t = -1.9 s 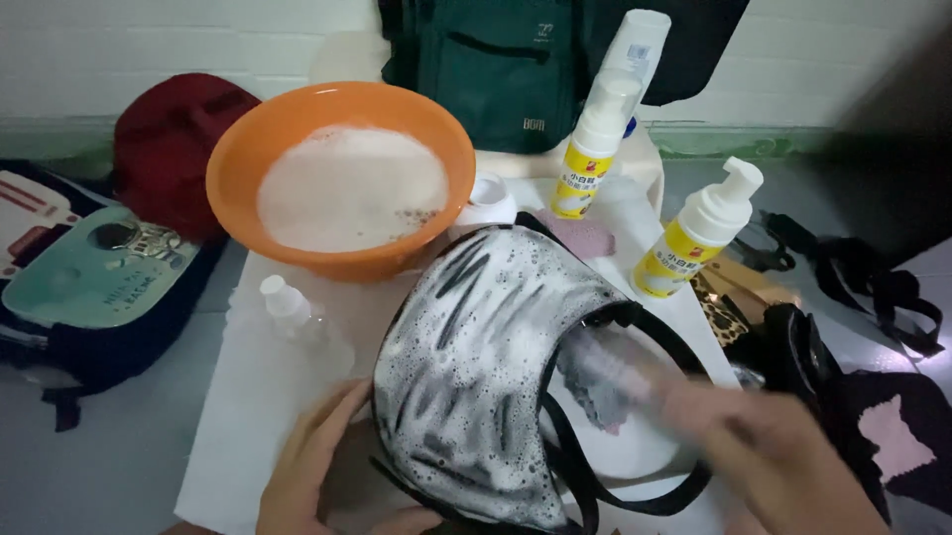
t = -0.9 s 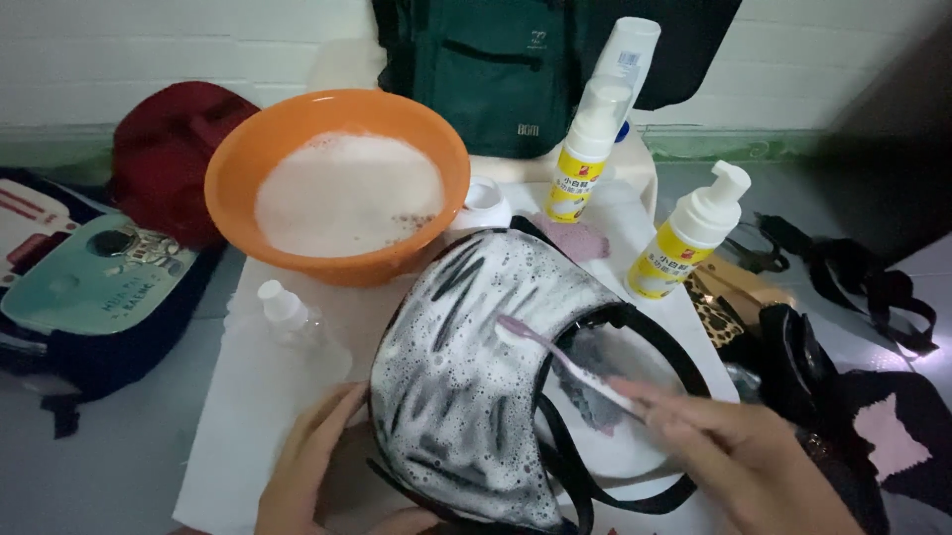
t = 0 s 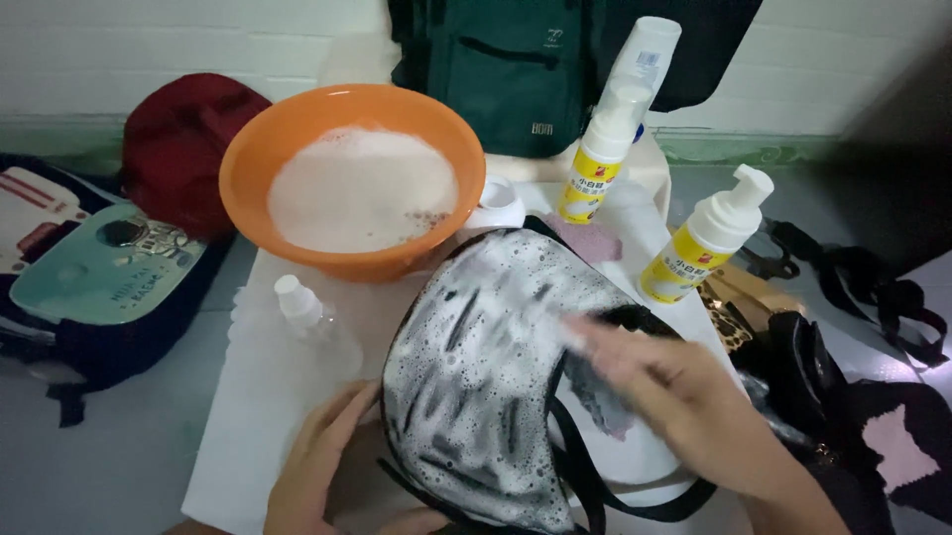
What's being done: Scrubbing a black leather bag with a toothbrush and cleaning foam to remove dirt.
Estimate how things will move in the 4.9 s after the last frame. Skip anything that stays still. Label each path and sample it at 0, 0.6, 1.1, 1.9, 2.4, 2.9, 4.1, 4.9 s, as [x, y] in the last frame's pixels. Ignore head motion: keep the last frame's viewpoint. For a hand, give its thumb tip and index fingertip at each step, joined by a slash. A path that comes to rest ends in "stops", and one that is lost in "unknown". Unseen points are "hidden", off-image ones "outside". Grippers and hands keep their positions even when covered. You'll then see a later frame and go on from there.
purple and white toothbrush: [573, 339] [571, 348] [574, 362] [560, 341] [529, 382] [530, 394] [612, 432] [572, 457]
right hand: [610, 359]/[571, 316] [612, 386]/[565, 344] [626, 403]/[580, 372] [610, 399]/[564, 359] [612, 410]/[557, 388] [621, 399]/[570, 391] [697, 414]/[651, 429] [672, 437]/[621, 436]

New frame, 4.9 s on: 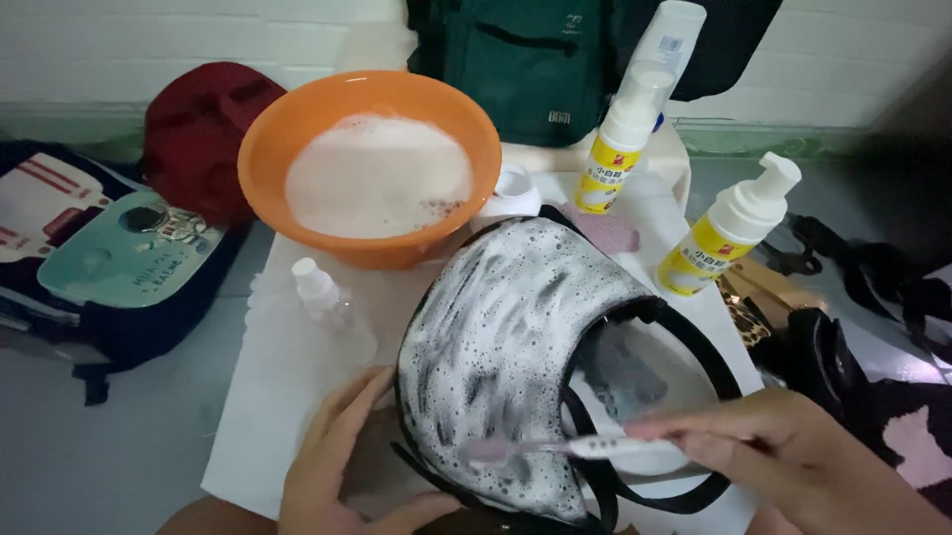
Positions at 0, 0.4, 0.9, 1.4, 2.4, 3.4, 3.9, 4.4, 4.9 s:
purple and white toothbrush: [588, 447] [559, 433] [556, 352] [564, 388] [622, 358] [527, 372] [526, 347] [571, 376] [603, 366]
right hand: [691, 430]/[638, 428] [656, 417]/[610, 406] [619, 394]/[575, 366] [650, 413]/[602, 387] [673, 417]/[638, 400] [598, 407]/[555, 370] [582, 395]/[538, 354] [633, 424]/[585, 386] [678, 410]/[629, 382]

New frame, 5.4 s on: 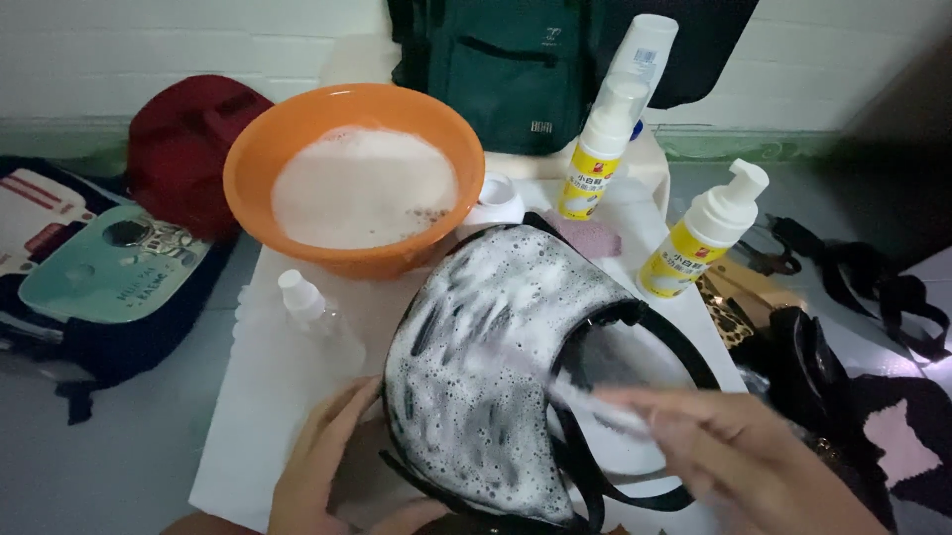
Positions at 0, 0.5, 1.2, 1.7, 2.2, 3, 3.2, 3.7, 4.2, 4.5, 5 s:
purple and white toothbrush: [574, 397] [608, 398] [574, 410] [569, 407] [556, 405] [546, 358] [532, 388] [531, 371] [522, 362] [567, 313] [573, 318]
right hand: [664, 412]/[603, 395] [675, 420]/[612, 398] [669, 413]/[606, 405] [665, 418]/[606, 402] [655, 411]/[596, 394] [617, 380]/[563, 365] [609, 392]/[556, 376] [609, 378]/[558, 357] [601, 376]/[550, 350] [614, 344]/[571, 320] [609, 343]/[562, 311]

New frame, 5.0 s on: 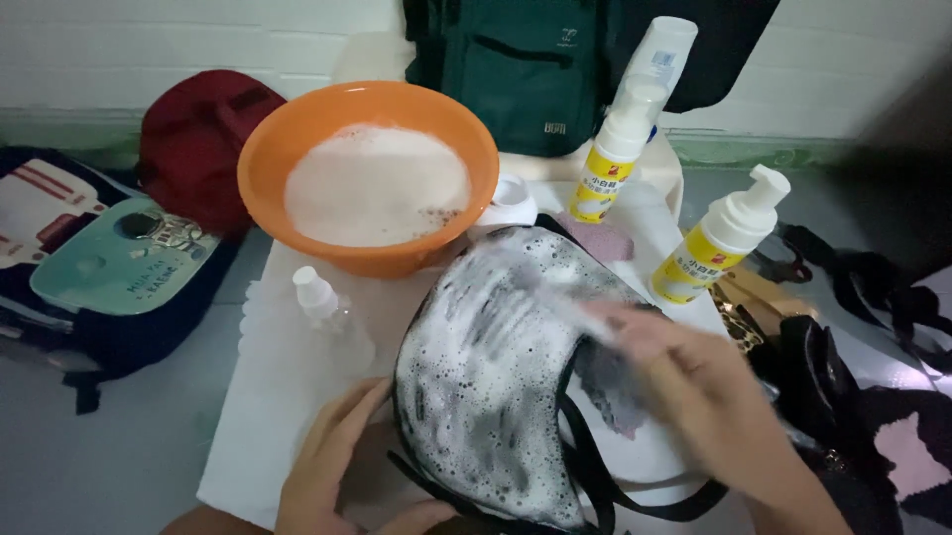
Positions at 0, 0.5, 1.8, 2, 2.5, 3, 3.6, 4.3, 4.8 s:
purple and white toothbrush: [589, 324] [590, 341] [610, 459] [612, 470] [613, 456] [569, 442] [582, 378] [583, 315] [581, 353]
right hand: [625, 350]/[577, 316] [649, 387]/[592, 356] [725, 514]/[665, 469] outside/[664, 477] [713, 512]/[664, 465] [641, 471]/[614, 446] [638, 439]/[621, 418] [617, 387]/[604, 357] [622, 394]/[606, 354]

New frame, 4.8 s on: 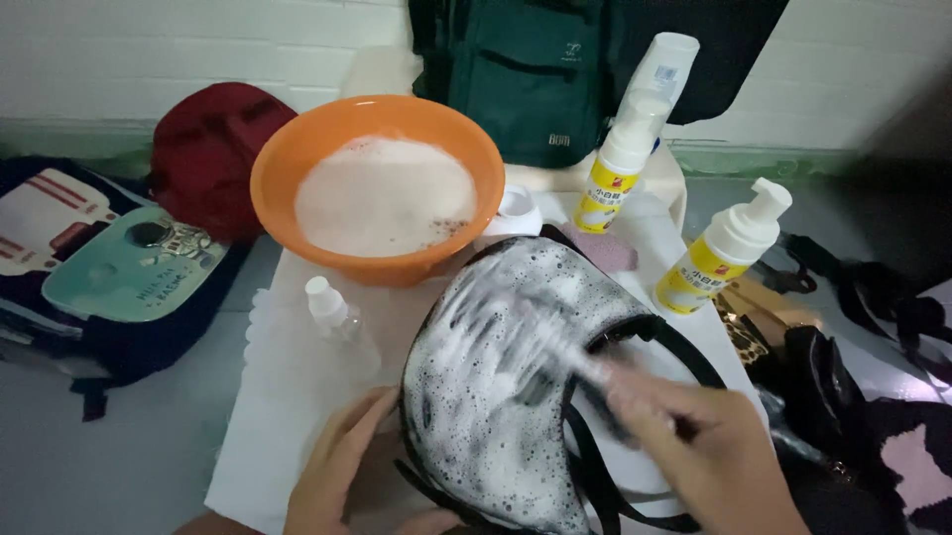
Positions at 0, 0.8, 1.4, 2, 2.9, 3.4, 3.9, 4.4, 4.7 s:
purple and white toothbrush: [583, 363] [659, 401] [620, 458] [663, 429] [593, 400] [557, 396] [574, 384] [612, 365] [626, 391]
left hand: [458, 524]/[400, 395] [454, 523]/[395, 394] [456, 522]/[397, 398] [454, 527]/[396, 398] [450, 524]/[392, 399] [439, 521]/[399, 402] [451, 527]/[393, 400] [445, 526]/[394, 402] [429, 521]/[395, 400]
right hand: [623, 404]/[607, 363] [685, 445]/[678, 431] [712, 477]/[704, 458] [706, 453]/[701, 441] [636, 425]/[633, 415] [633, 418]/[624, 402] [634, 418]/[628, 396] [661, 420]/[662, 401] [671, 419]/[670, 407]

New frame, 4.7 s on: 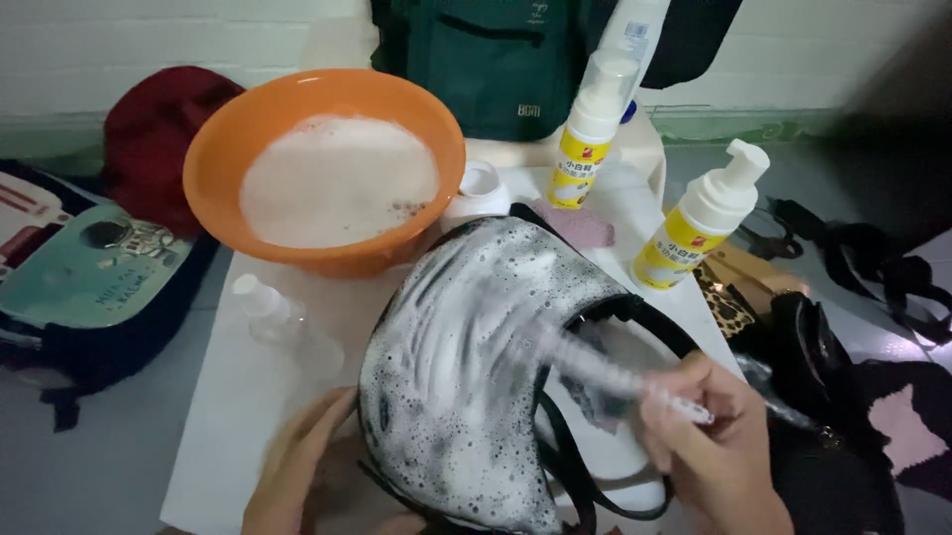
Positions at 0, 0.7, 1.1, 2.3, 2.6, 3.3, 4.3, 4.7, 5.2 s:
purple and white toothbrush: [602, 372] [595, 347] [602, 359] [560, 334] [525, 355] [528, 364] [554, 312] [576, 315] [577, 315]
left hand: [406, 514]/[365, 393] [421, 527]/[350, 395] [427, 526]/[362, 395] stops
right hand: [649, 399]/[648, 387] [654, 386]/[657, 372] [663, 377]/[664, 375] [611, 387]/[614, 367] [601, 401]/[601, 380] [603, 393]/[605, 364] [612, 383]/[619, 356] [616, 386]/[625, 357] [619, 389]/[632, 373]

